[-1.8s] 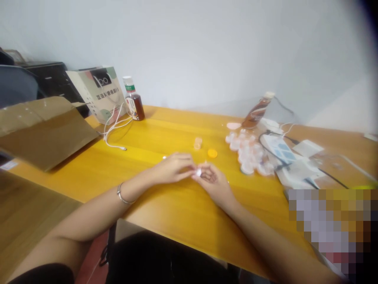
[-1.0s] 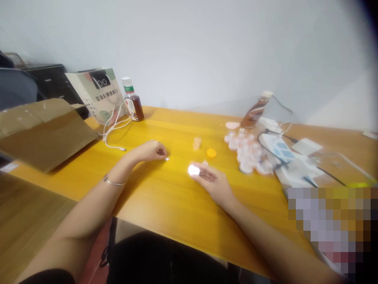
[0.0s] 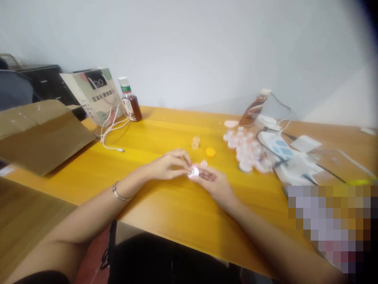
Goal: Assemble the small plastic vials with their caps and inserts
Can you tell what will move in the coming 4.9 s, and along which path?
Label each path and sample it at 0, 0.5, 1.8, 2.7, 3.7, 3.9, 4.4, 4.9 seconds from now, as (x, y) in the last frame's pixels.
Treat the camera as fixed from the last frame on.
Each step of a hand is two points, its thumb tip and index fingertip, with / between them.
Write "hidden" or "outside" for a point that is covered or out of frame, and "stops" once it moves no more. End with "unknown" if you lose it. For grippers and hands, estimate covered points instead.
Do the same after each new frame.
white round plastic vial: (193, 172) (193, 173) (194, 168) stops
tiny white plastic piece: hidden hidden (169, 159) (186, 157) hidden hidden hidden hidden
left hand: (189, 173)/(192, 174) (184, 174)/(191, 174) (169, 159)/(166, 160) (183, 159)/(186, 159) (188, 168)/(193, 167) (191, 167)/(193, 165) (194, 169)/(195, 167) (195, 171)/(192, 168)
right hand: (192, 178)/(192, 165) (192, 179)/(191, 167) (194, 174)/(194, 163) (195, 171)/(197, 161) (196, 172)/(197, 161) (197, 171)/(198, 160) (196, 171)/(199, 162) (195, 173)/(200, 165)

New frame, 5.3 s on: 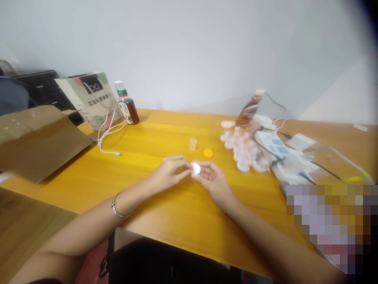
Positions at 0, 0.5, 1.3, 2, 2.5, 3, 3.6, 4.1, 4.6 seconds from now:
white round plastic vial: (196, 168) (195, 170) (218, 151) (202, 162) (219, 153) (204, 160) (202, 164) (200, 167) (200, 169)
orange round cap: (208, 153) (208, 153) (208, 153) (208, 153) (201, 154) (194, 154) (197, 161) (197, 164) (197, 167)
small white plastic insert: hidden hidden (199, 171) hidden hidden (180, 166) hidden hidden hidden
left hand: (192, 171)/(193, 171) (192, 171)/(188, 167) (191, 173)/(201, 166) (184, 167)/(182, 167) (205, 158)/(212, 154) (190, 151)/(197, 147) (194, 163)/(196, 157) (198, 169)/(199, 162) (198, 172)/(196, 169)
right hand: (193, 174)/(197, 165) (193, 176)/(196, 168) (213, 156)/(218, 148) (201, 165)/(205, 156) (214, 156)/(221, 149) (202, 165)/(204, 151) (200, 170)/(199, 157) (200, 172)/(195, 160) (199, 175)/(195, 165)

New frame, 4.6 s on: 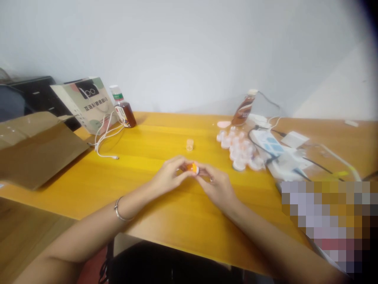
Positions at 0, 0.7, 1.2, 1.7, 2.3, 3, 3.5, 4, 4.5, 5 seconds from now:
white round plastic vial: (196, 170) (187, 176) hidden hidden hidden hidden hidden hidden hidden hidden
orange round cap: (193, 168) (186, 173) (186, 181) stops
white oval plastic insert: (214, 180) (214, 180) (214, 180) (211, 189) (205, 182) (197, 168) (193, 172) (194, 169) (204, 155) (204, 155)
small round white insert: (198, 166) (198, 166) (198, 166) (198, 166) (198, 166) (198, 166) (198, 166) (198, 169) (199, 172) (201, 173)
small white plastic insert: hidden hidden hidden hidden hidden (185, 163) (190, 170) hidden hidden hidden
left hand: (194, 173)/(193, 169) (190, 179)/(189, 174) (186, 171)/(185, 167) (177, 167)/(178, 167) (177, 167)/(179, 167) (184, 165)/(187, 163) (190, 171)/(195, 169) (192, 167)/(194, 164) (196, 171)/(202, 172) (198, 169)/(206, 169)
right hand: (195, 175)/(191, 166) (191, 179)/(195, 167) (209, 158)/(210, 160) (206, 180)/(208, 178) (202, 187)/(205, 180) (197, 167)/(197, 172) (195, 172)/(194, 175) (196, 168)/(195, 171) (206, 158)/(207, 158) (207, 157)/(208, 157)

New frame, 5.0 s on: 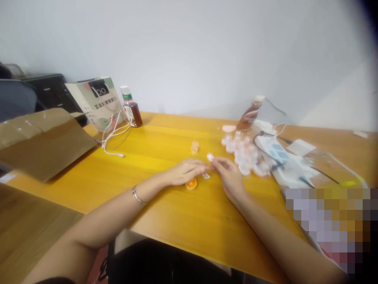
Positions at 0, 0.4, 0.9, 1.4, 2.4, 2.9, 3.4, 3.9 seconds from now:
white oval plastic insert: (210, 158) (212, 158) (203, 166) (201, 165) (198, 169) (199, 168) (199, 167) (190, 166)
left hand: (204, 171)/(211, 172) (191, 167)/(197, 166) (185, 162)/(191, 162) (182, 162)/(188, 163) (197, 171)/(200, 168) (198, 171)/(201, 170) (200, 169)/(200, 163) (193, 166)/(194, 164)
right hand: (213, 160)/(214, 160) (213, 160)/(214, 161) (204, 169)/(205, 161) (204, 169)/(204, 166) (201, 173)/(201, 169) (203, 169)/(203, 169) (203, 168)/(203, 169) (192, 185)/(196, 171)

